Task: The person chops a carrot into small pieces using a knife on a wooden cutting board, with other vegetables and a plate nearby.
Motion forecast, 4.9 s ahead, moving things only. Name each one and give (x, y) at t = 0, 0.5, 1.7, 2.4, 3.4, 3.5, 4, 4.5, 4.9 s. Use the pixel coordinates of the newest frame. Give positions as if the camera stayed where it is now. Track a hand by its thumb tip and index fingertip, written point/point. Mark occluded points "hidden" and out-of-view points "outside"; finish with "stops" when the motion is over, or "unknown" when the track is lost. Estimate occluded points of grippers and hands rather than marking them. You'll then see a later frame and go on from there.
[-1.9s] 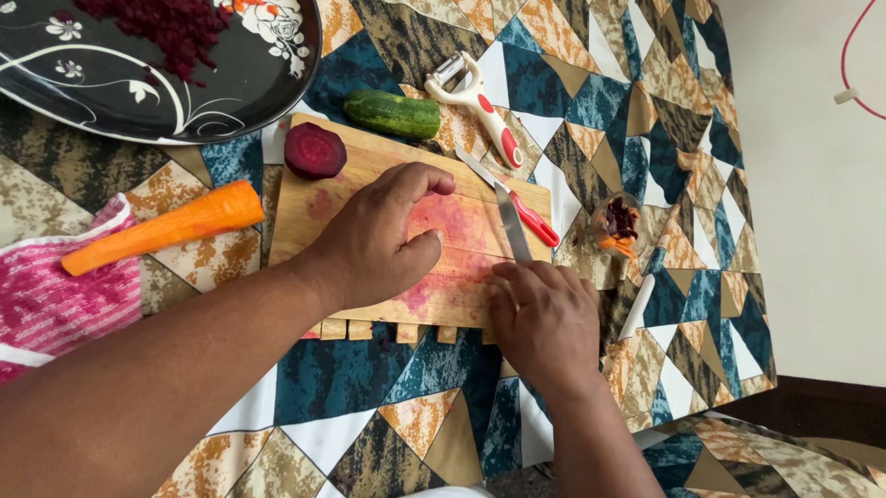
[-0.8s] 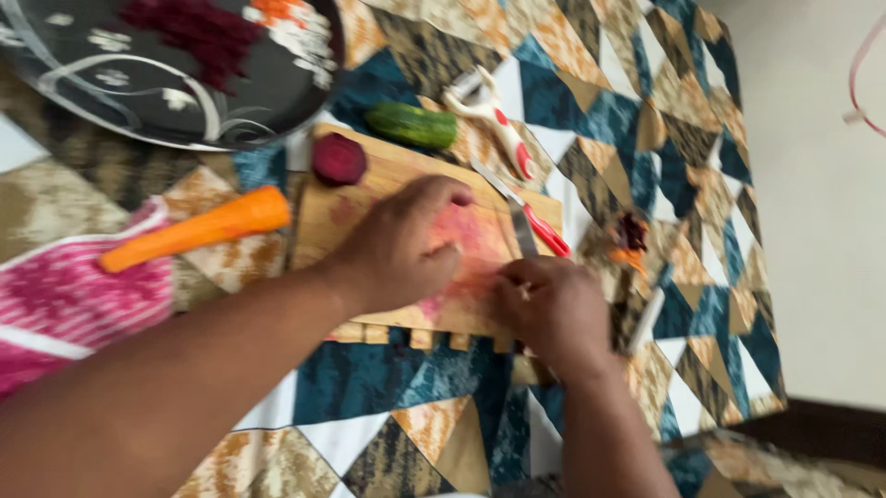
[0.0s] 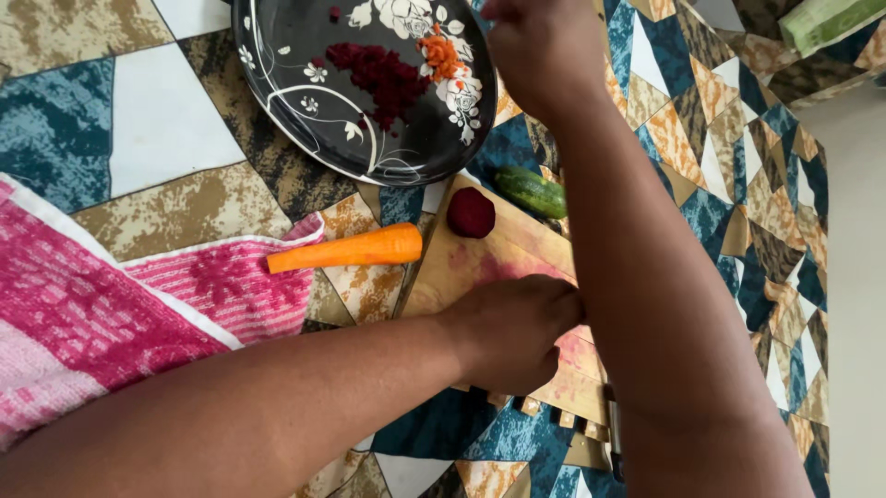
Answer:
peeled carrot: (350, 250) (350, 250) (524, 325) (561, 330) (577, 344) (578, 343) (580, 344) (573, 340) (571, 336)
black-handled knife: (611, 397) (611, 397) (650, 414) (653, 432) (664, 441) (660, 440) (660, 435) (646, 422) (647, 413)
left hand: (548, 349)/(590, 312) (530, 333)/(548, 324) (500, 329)/(514, 299) (525, 340)/(549, 301) (538, 351)/(564, 315) (538, 351)/(565, 315) (539, 346)/(566, 317) (535, 342)/(561, 313) (532, 349)/(561, 315)
right hand: (507, 19)/(491, 4) (611, 365)/(621, 357) (614, 440)/(620, 402) (599, 450)/(604, 391) (597, 457)/(601, 408) (594, 456)/(599, 408) (585, 458)/(596, 408) (585, 460)/(590, 405) (593, 460)/(595, 401)

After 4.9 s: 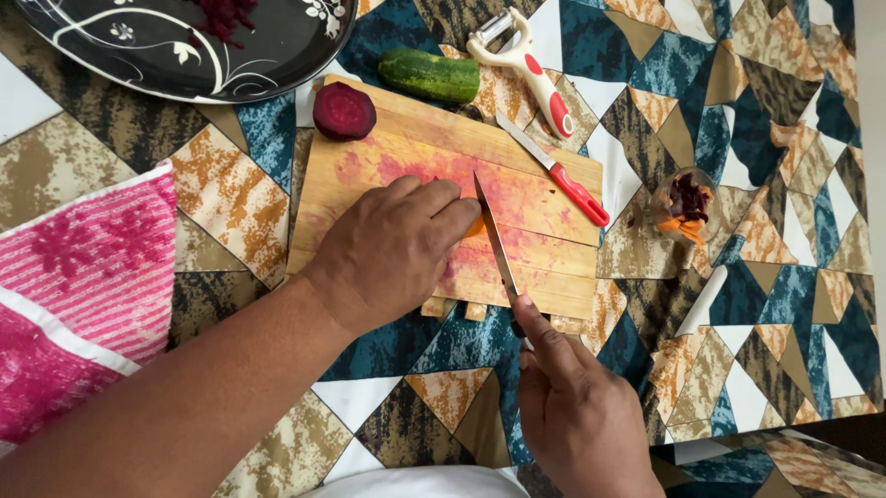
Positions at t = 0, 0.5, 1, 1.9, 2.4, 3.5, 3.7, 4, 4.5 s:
black-handled knife: (512, 293) (488, 264) (536, 291) (523, 312) (518, 313) (500, 316) (497, 313) (482, 272) (511, 311)
left hand: (446, 257)/(468, 213) (452, 250)/(470, 211) (458, 260)/(477, 202) (458, 268)/(476, 216) (464, 264)/(474, 222) (456, 266)/(469, 228) (456, 267)/(472, 224) (462, 261)/(469, 220) (468, 265)/(476, 209)
right hand: (530, 361)/(523, 300) (501, 326)/(497, 268) (541, 337)/(547, 286) (534, 370)/(539, 319) (529, 371)/(531, 321) (519, 377)/(512, 320) (514, 372)/(509, 318) (496, 323)/(488, 265) (526, 379)/(526, 321)

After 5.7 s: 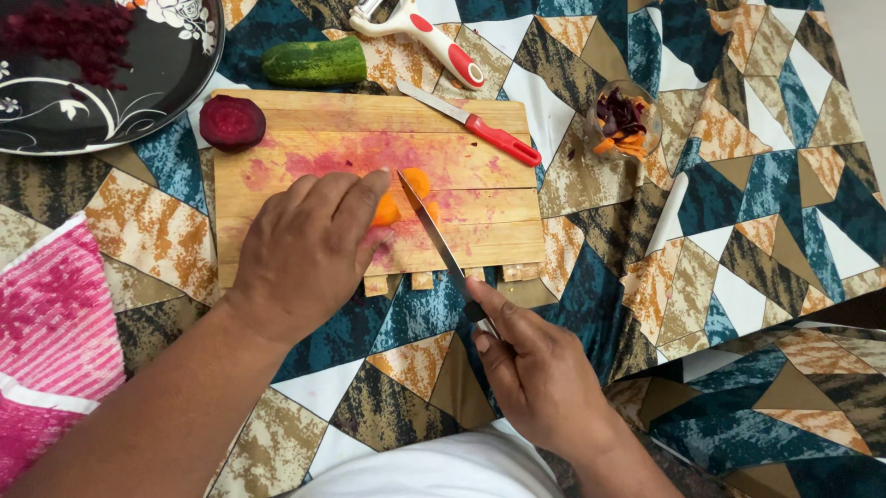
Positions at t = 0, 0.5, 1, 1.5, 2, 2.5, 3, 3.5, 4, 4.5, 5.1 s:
black-handled knife: (461, 279) (449, 285) (444, 282) (420, 245) (437, 260) (496, 273) (466, 277) (435, 278) (444, 273) (430, 271) (435, 281)
left hand: (376, 242)/(379, 178) (378, 240)/(379, 192) (380, 242)/(378, 193) (380, 238)/(375, 186) (382, 239)/(367, 183) (388, 237)/(370, 193) (382, 240)/(380, 197) (384, 243)/(377, 192) (382, 247)/(372, 200) stops
right hand: (481, 339)/(475, 278) (473, 341)/(461, 286) (474, 338)/(456, 279) (452, 306)/(427, 242) (466, 314)/(448, 260) (517, 335)/(513, 278) (490, 339)/(479, 284) (461, 342)/(446, 278) (466, 330)/(455, 270) (459, 333)/(445, 274) (460, 338)/(444, 275)

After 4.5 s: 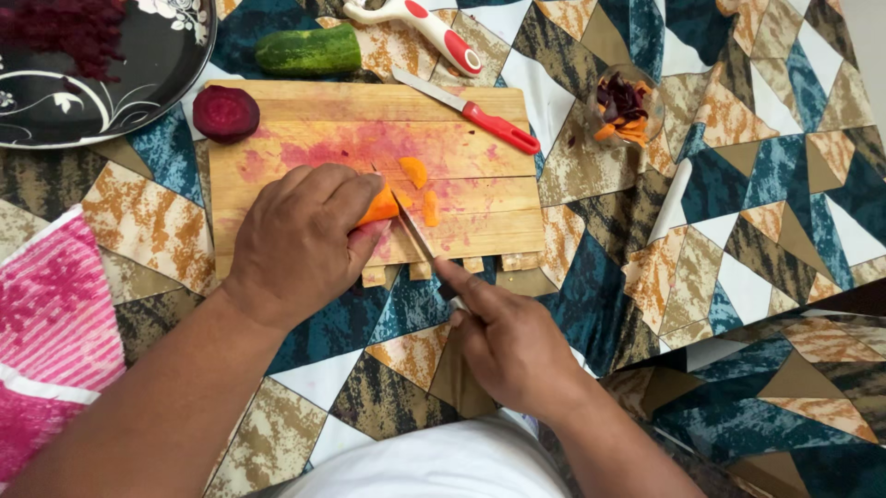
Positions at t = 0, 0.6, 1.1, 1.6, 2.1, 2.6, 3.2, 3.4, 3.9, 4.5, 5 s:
peeled carrot: (361, 210) (366, 213) (362, 207) (259, 169) (175, 178) (120, 225) stops
black-handled knife: (431, 259) (434, 268) (426, 250) (495, 252) (515, 248) (471, 246) (528, 243) (520, 245) (474, 260) (447, 254) (466, 262)
carrot slices: (418, 190) (418, 190) (418, 190) (418, 190) (418, 190) (418, 190) (413, 204) (398, 189) (396, 191) (404, 194) (409, 195)
left hand: (382, 230)/(377, 183) (385, 235)/(378, 188) (386, 227)/(377, 183) (312, 177)/(273, 110) (225, 200)/(199, 121) (206, 189)/(162, 129) (429, 230)/(391, 172) (392, 201)/(373, 172) (392, 202)/(372, 186) (397, 205)/(382, 190) (396, 201)/(380, 193)
right hand: (459, 321)/(446, 262) (460, 326)/(444, 262) (448, 297)/(430, 236) (505, 303)/(505, 243) (518, 296)/(526, 249) (481, 288)/(485, 240) (530, 288)/(541, 244) (524, 286)/(533, 242) (492, 306)/(488, 254) (463, 305)/(448, 252) (484, 312)/(476, 260)

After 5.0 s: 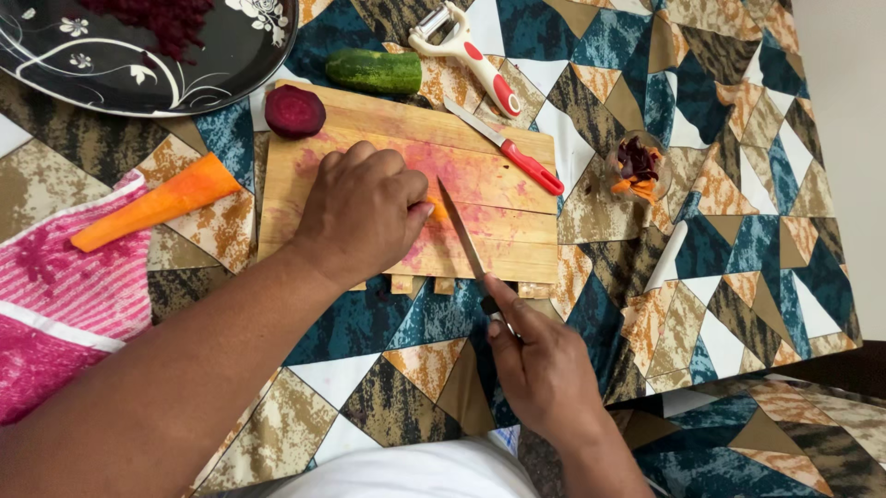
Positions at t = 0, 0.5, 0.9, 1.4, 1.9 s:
black-handled knife: (482, 278) (467, 270) (463, 269) (490, 285) (459, 271)
right hand: (494, 326)/(491, 277) (482, 320)/(475, 267) (479, 309)/(472, 262) (505, 327)/(501, 279) (476, 313)/(464, 267)

